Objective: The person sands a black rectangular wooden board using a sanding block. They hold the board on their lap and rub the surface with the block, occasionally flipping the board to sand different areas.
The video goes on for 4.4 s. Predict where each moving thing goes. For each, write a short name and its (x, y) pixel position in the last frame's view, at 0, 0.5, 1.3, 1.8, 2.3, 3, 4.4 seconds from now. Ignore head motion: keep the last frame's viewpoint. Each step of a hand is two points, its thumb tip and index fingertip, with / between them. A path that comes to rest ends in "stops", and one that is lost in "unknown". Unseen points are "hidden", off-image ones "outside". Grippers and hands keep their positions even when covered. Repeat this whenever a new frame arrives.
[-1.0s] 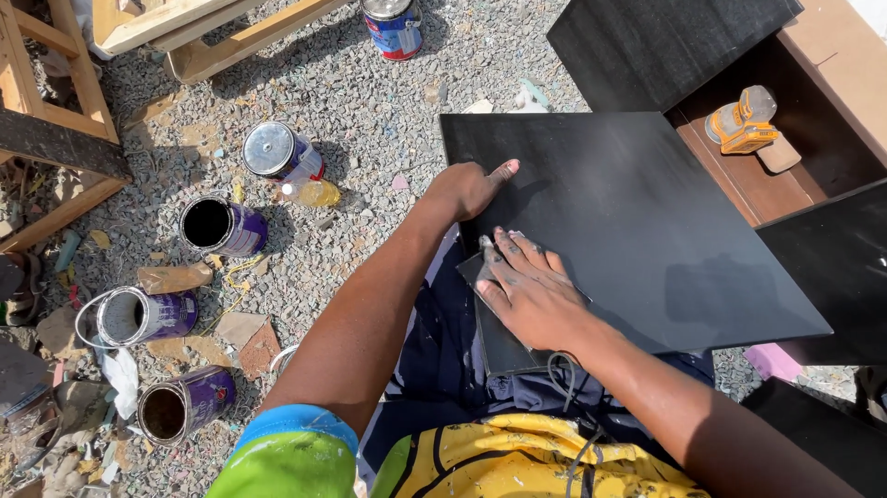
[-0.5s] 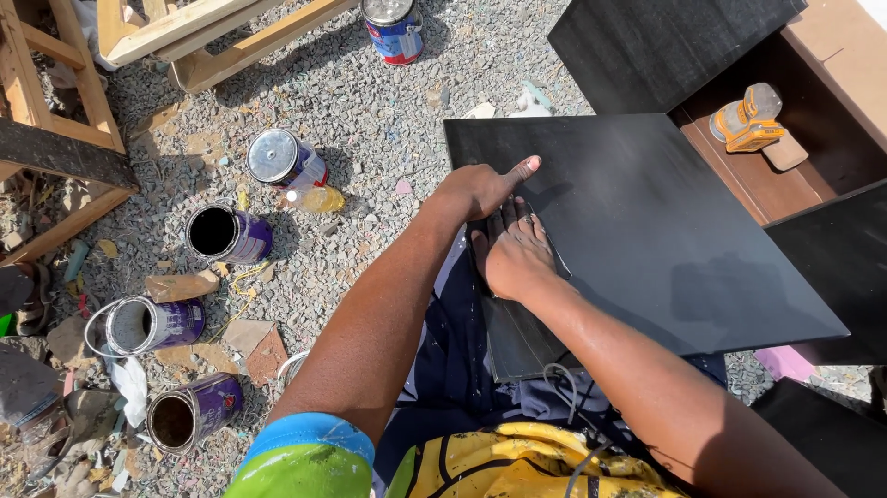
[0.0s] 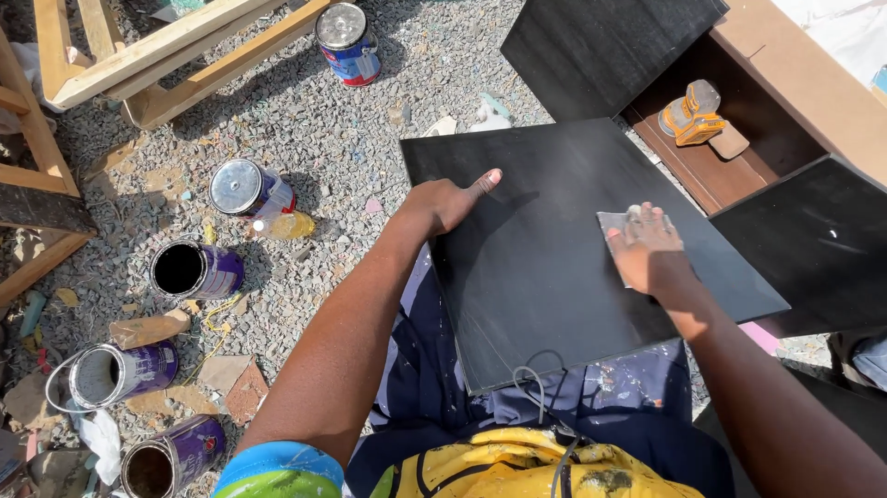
black rectangular wooden board: (568, 249) (571, 250) (575, 251) (575, 255) (578, 254) (577, 250) (588, 252)
gray sandpaper pad: (631, 242) (644, 247) (522, 304) (536, 297) (547, 286) (545, 284) (566, 275)
left hand: (503, 166)/(459, 211) (509, 200)/(465, 201) (531, 222)/(494, 210) (550, 239)/(506, 222) (583, 256)/(529, 225) (576, 262)/(549, 245) (626, 284)/(574, 241)
right hand: (610, 227)/(632, 217) (625, 232)/(644, 220) (507, 290)/(520, 258) (610, 244)/(641, 231) (636, 240)/(636, 218) (638, 241)/(633, 225) (637, 241)/(629, 228)

